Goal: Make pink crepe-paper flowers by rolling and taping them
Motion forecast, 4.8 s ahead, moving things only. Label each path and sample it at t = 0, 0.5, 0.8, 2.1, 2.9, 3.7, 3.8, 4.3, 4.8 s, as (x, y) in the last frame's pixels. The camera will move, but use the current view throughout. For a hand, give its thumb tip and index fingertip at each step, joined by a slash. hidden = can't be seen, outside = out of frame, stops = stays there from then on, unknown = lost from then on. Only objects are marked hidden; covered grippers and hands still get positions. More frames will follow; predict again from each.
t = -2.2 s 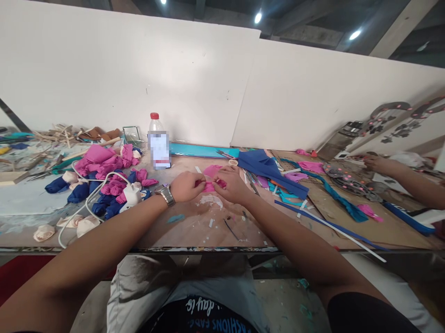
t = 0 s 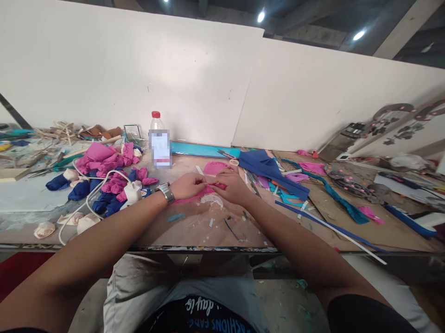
left hand: (207, 185)/(201, 191) (208, 185)/(204, 192) (208, 184)/(207, 188) (209, 184)/(208, 187) (205, 188)/(203, 190) (204, 186)/(203, 191) (202, 186)/(203, 191) (201, 188)/(204, 193) (194, 181)/(196, 185)
right hand: (210, 185)/(209, 186) (211, 185)/(209, 186) (212, 184)/(211, 185) (213, 183)/(215, 186) (210, 185)/(213, 187) (213, 184)/(215, 187) (215, 184)/(217, 187) (216, 185)/(216, 187) (218, 180)/(218, 182)

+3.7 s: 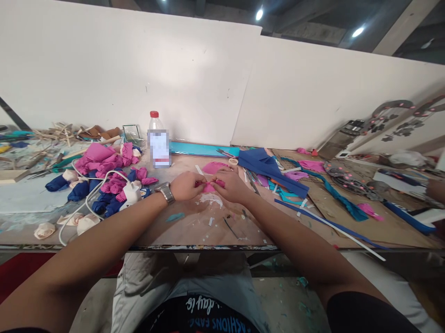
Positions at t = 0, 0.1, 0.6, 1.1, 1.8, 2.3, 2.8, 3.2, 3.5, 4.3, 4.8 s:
left hand: (203, 185)/(203, 190) (202, 185)/(202, 190) (200, 187)/(203, 193) (194, 180)/(196, 184) (201, 189)/(200, 194) (201, 188)/(202, 194) (207, 184)/(205, 192) (208, 183)/(204, 191) (206, 184)/(205, 189) stops

